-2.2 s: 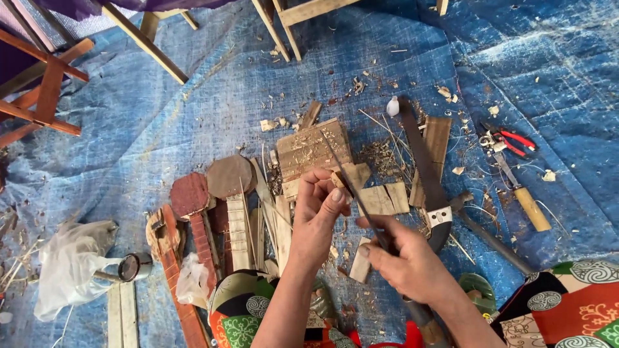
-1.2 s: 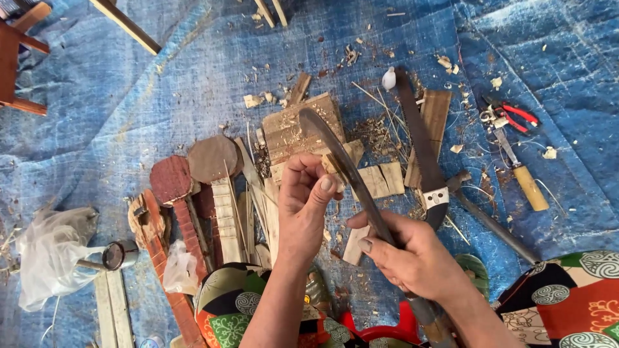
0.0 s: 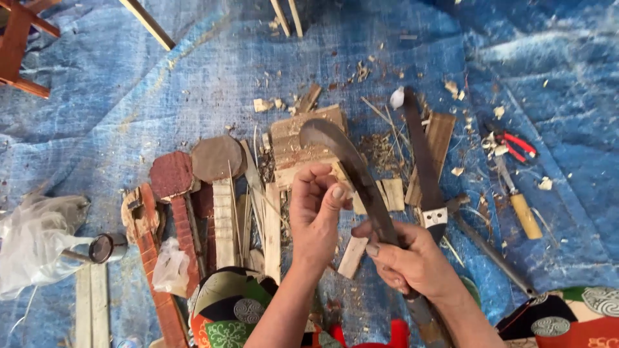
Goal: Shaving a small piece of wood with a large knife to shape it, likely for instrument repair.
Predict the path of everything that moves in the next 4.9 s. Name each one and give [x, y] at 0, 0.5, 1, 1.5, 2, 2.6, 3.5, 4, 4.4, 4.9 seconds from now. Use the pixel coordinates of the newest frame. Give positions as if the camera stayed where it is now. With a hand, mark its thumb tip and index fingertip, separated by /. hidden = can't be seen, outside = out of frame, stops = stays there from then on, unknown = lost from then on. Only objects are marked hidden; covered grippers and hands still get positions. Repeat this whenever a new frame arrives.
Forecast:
large hooked knife: [381, 222] [399, 210] [392, 210] [396, 212] [399, 211] [402, 218] [407, 219] [404, 219] [399, 221] [405, 211]
small piece of wood: [341, 177] [357, 170] [360, 175] [363, 178] [366, 176] [368, 178] [378, 182] [377, 178] [373, 181] [375, 172]
left hand: [341, 186]/[330, 166] [355, 188]/[343, 167] [366, 192]/[351, 168] [369, 194]/[355, 169] [369, 196]/[356, 172] [372, 193]/[359, 169] [373, 196]/[371, 158] [370, 193]/[371, 156] [369, 187]/[367, 152] [366, 188]/[368, 146]
right hand: [374, 248]/[358, 230] [374, 244]/[373, 191] [375, 237]/[380, 187] [378, 239]/[382, 188] [380, 238]/[384, 190] [382, 240]/[385, 195] [384, 243]/[387, 216] [382, 244]/[388, 211] [377, 240]/[381, 196] [382, 239]/[387, 190]

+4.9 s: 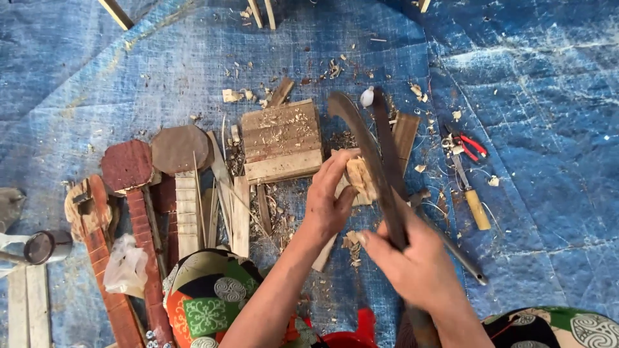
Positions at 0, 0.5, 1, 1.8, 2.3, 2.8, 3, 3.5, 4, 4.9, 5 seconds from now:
large hooked knife: [391, 215] [386, 216] [397, 222] [378, 214] [374, 193] [373, 214] [382, 217] [359, 216] [368, 213] stops
small piece of wood: [361, 178] [358, 179] [364, 177] [351, 171] [353, 155] [337, 170] [323, 162] [326, 165] [330, 165] [333, 170] [331, 173]
left hand: [350, 193]/[356, 152] [352, 200]/[358, 160] [354, 196]/[363, 157] [349, 191]/[351, 154] [331, 170]/[330, 147] [339, 176]/[327, 172] [321, 168]/[314, 165] [327, 173]/[318, 171] [329, 178]/[321, 172] [334, 182]/[327, 179] [332, 181]/[326, 178]
right hand: [369, 242]/[374, 194] [366, 244]/[371, 202] [371, 241]/[379, 194] [358, 231]/[366, 179] [352, 209]/[355, 160] [352, 220]/[361, 220] [360, 221]/[359, 198] [348, 216]/[337, 213] [354, 228]/[341, 219] [348, 225]/[338, 218] [346, 225]/[337, 222]

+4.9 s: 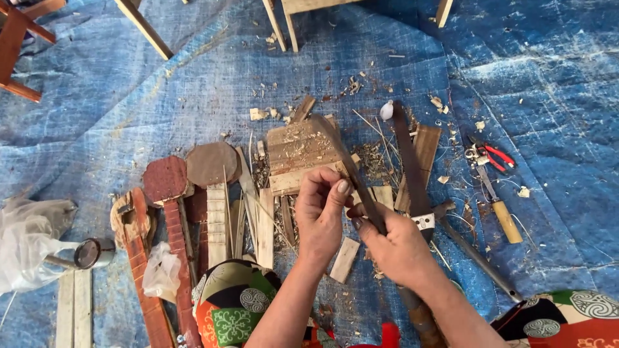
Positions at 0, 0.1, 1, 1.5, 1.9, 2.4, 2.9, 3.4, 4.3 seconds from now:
large hooked knife: [375, 217] [378, 214] [393, 218] [384, 220] [376, 219] [372, 216] [371, 218] [384, 216] [373, 220]
right hand: [361, 228]/[352, 222] [359, 228]/[351, 225] [374, 238]/[361, 232] [368, 237]/[356, 235] [355, 232]/[350, 235] [358, 230]/[349, 228] [365, 235]/[355, 233] [368, 238]/[354, 236] [357, 235]/[352, 238]

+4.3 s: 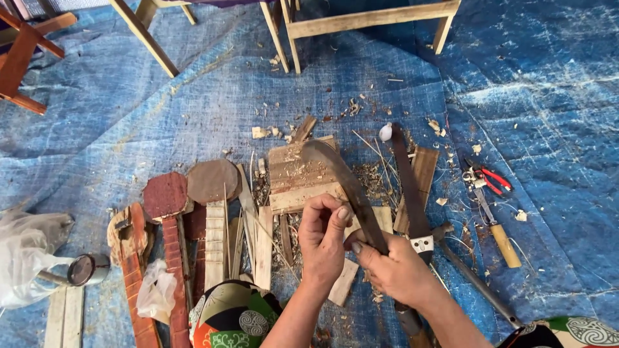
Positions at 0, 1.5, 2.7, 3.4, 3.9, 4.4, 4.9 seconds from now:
large hooked knife: [373, 235] [387, 233] [386, 232] [372, 232] [384, 230] [376, 232] [380, 236]
right hand: [358, 250]/[353, 253] [371, 255]/[357, 254] [369, 253]/[355, 252] [365, 253]/[353, 252] [372, 257]/[357, 257] [362, 250]/[354, 254] [360, 250]/[371, 264]

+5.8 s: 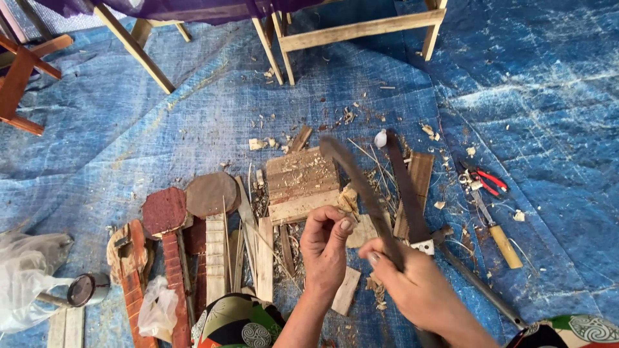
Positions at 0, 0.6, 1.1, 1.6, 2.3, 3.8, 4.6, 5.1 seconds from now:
large hooked knife: [387, 240] [372, 243] [392, 240] [375, 236] [378, 238] [447, 309] [395, 282] [391, 289]
small piece of wood: [347, 205] [349, 207] [347, 203] [346, 201] [349, 202] [362, 214] [367, 243] [363, 248]
left hand: [349, 225]/[343, 218] [352, 225]/[347, 220] [349, 223]/[343, 216] [352, 223]/[345, 217] [351, 220]/[345, 213] [372, 238]/[353, 196] [377, 267]/[358, 220] [372, 269]/[354, 229]
right hand: [374, 263]/[360, 261] [366, 261]/[355, 263] [377, 265]/[361, 264] [365, 257]/[355, 261] [360, 250]/[361, 259] [471, 309]/[422, 245] [390, 301]/[377, 219] [388, 310]/[374, 228]

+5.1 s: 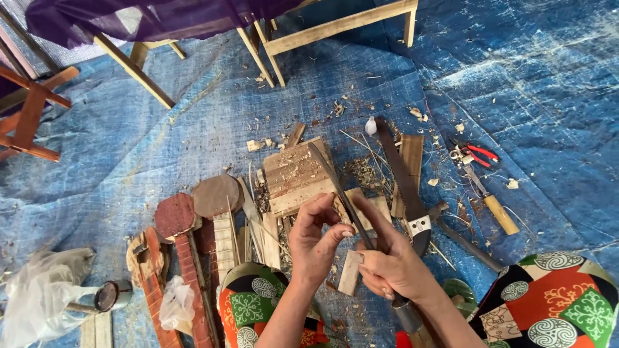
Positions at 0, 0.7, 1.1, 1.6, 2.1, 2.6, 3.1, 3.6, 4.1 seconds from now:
right hand: [365, 259]/[351, 193] [359, 262]/[347, 204] [364, 276]/[354, 197] [369, 275]/[356, 198] [366, 270]/[349, 207] [355, 262]/[346, 208] [355, 270]/[350, 207] [368, 279]/[355, 205] [367, 272]/[354, 206]

